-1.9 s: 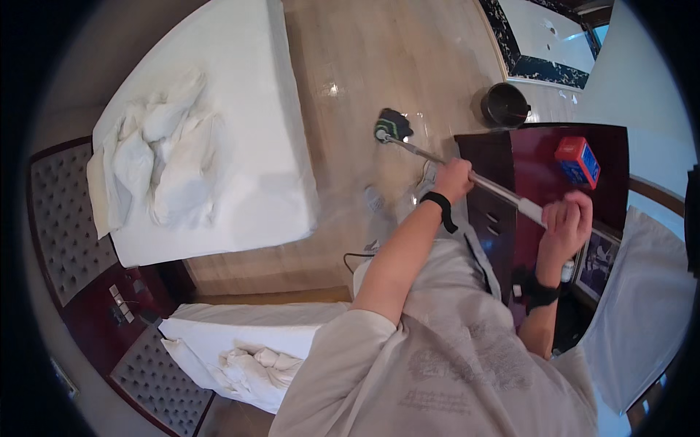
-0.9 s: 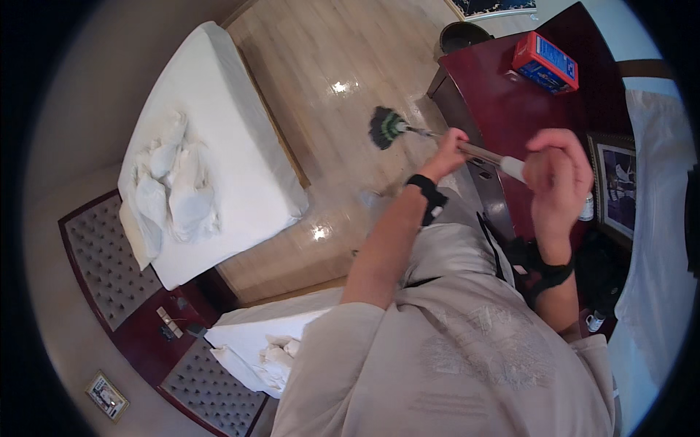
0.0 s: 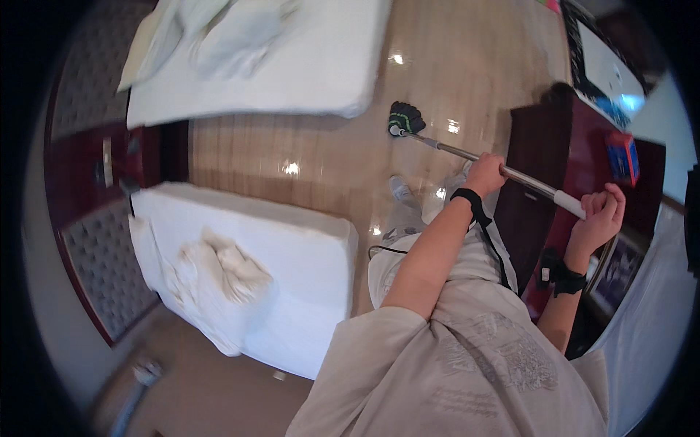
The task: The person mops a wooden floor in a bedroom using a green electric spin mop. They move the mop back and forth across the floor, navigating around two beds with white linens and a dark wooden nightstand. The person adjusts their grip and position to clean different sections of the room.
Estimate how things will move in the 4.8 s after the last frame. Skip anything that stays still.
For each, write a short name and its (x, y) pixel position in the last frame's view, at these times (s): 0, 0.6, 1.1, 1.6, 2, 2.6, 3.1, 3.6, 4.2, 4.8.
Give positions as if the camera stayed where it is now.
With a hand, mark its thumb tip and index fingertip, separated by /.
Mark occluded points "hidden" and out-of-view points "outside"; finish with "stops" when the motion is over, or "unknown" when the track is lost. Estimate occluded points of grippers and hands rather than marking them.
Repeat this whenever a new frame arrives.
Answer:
green spin mop with metal handle: (459, 153) (333, 196) (321, 219) (263, 205) (230, 151) (269, 151) (215, 146) (206, 114) (197, 192) (158, 181)
left hand: (504, 175)/(499, 171) (377, 170)/(372, 172) (351, 186)/(350, 194) (301, 159)/(302, 166) (286, 113)/(282, 121) (320, 133)/(319, 132) (269, 127)/(266, 129) (267, 106)/(265, 107) (240, 170)/(236, 171) (201, 154)/(203, 159)
right hand: (611, 190)/(608, 183) (379, 121)/(367, 130) (338, 187)/(333, 201) (231, 151)/(227, 164) (201, 147)/(200, 158) (287, 40)/(284, 49) (189, 75)/(185, 86) (168, 112)/(166, 123) (163, 158)/(161, 168) (119, 203)/(117, 213)

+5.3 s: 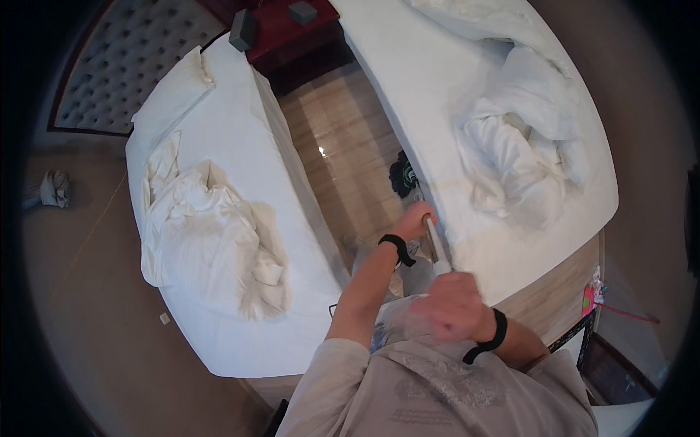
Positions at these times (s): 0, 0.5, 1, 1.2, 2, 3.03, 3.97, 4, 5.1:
green spin mop with metal handle: (420, 197) (324, 186) (318, 175) (319, 157) (377, 90) (272, 116) (350, 101) (354, 97) (336, 63)
left hand: (434, 219)/(430, 217) (373, 208)/(372, 204) (338, 189)/(339, 187) (345, 170)/(349, 172) (402, 119)/(401, 119) (315, 130)/(313, 130) (378, 126)/(380, 127) (381, 122)/(384, 124) (369, 84)/(364, 89)
right hand: (432, 306)/(420, 307) (405, 214)/(384, 216) (355, 145)/(338, 148) (378, 137)/(361, 140) (404, 105)/(389, 94) (297, 86)/(293, 80) (407, 110)/(400, 114) (410, 107)/(403, 111) (380, 66)/(380, 51)

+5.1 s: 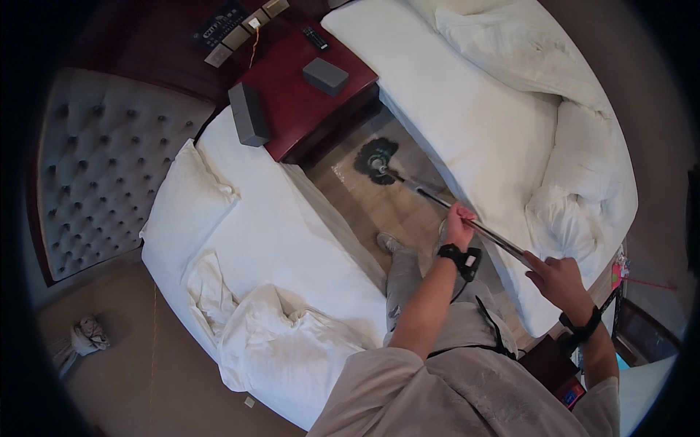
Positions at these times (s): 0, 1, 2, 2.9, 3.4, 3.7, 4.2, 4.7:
green spin mop with metal handle: (435, 200) (459, 186) (408, 300) (513, 281) (481, 309) (439, 335) (484, 336) (542, 326)
left hand: (458, 201)/(457, 211) (470, 201)/(452, 185) (430, 272)/(423, 267) (495, 263)/(500, 272) (487, 282)/(488, 287) (449, 302)/(454, 302) (485, 310)/(487, 308) (531, 312)/(530, 311)
right hand: (531, 276)/(528, 252) (543, 287)/(537, 285) (509, 343)/(502, 341) (531, 362)/(527, 367) (550, 350)/(543, 357) (518, 357)/(511, 365) (545, 370)/(538, 376) (563, 381)/(560, 384)

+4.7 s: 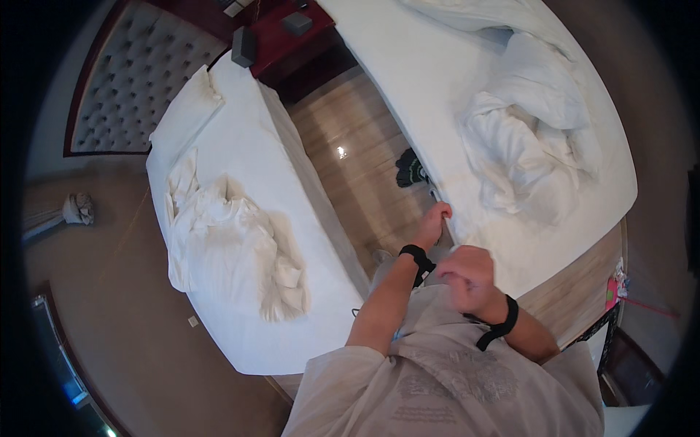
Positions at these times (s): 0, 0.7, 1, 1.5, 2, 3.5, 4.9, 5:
green spin mop with metal handle: (434, 197) (339, 275) (351, 297) (466, 305) (428, 339) (476, 398) (493, 435) outside
left hand: (445, 212)/(448, 215) (368, 252)/(380, 260) (383, 279)/(390, 276) (478, 294)/(482, 292) (444, 320)/(445, 324) (491, 389)/(491, 386) (487, 418)/(486, 417) (484, 427)/(482, 426)
right hand: (453, 271)/(445, 274) (382, 315)/(372, 320) (406, 344)/(397, 349) (504, 378)/(500, 380) (450, 412)/(442, 415) outside outside outside

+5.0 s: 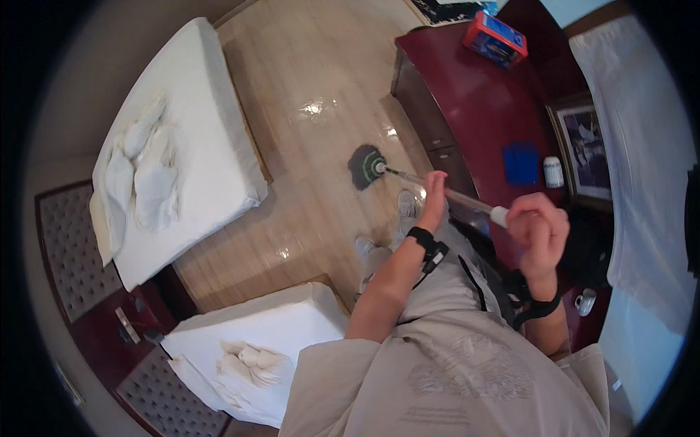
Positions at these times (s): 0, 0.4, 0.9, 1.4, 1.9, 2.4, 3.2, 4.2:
green spin mop with metal handle: (418, 180) (429, 214) (350, 223) (300, 255) (409, 281) (462, 326) (354, 362) (487, 392)
left hand: (440, 176)/(446, 177) (471, 213)/(471, 224) (392, 214)/(395, 215) (329, 236)/(334, 239) (424, 262)/(427, 265) (474, 310)/(470, 311) (364, 330)/(374, 333) (478, 375)/(474, 372)
right hand: (532, 215)/(516, 218) (531, 282)/(519, 272) (441, 282)/(429, 278) (360, 280)/(351, 286) (471, 347)/(462, 351) (506, 387)/(499, 386) (386, 401)/(377, 404) (492, 432)/(489, 432)

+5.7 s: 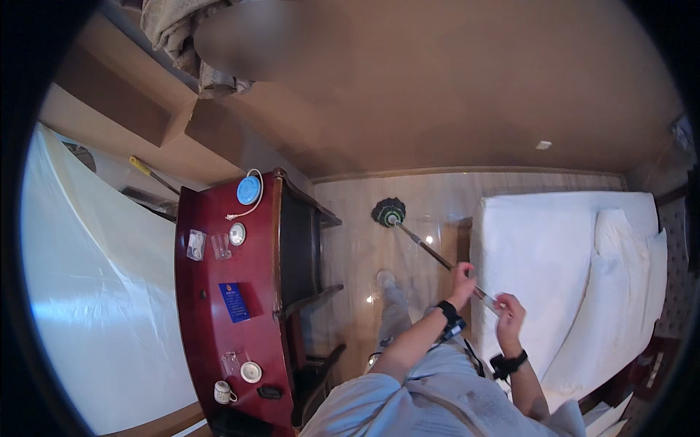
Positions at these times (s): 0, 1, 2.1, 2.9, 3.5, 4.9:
green spin mop with metal handle: (436, 256) (350, 189) (535, 158) (407, 173) (345, 172) (478, 117)
left hand: (474, 277)/(470, 269) (376, 210)/(371, 205) (559, 185)/(554, 194) (451, 172)/(451, 186) (361, 190)/(358, 193) (434, 108)/(436, 105)
right hand: (505, 306)/(499, 302) (385, 212)/(382, 211) (584, 181)/(579, 176) (505, 161)/(495, 166) (381, 169)/(375, 168) (458, 122)/(459, 122)

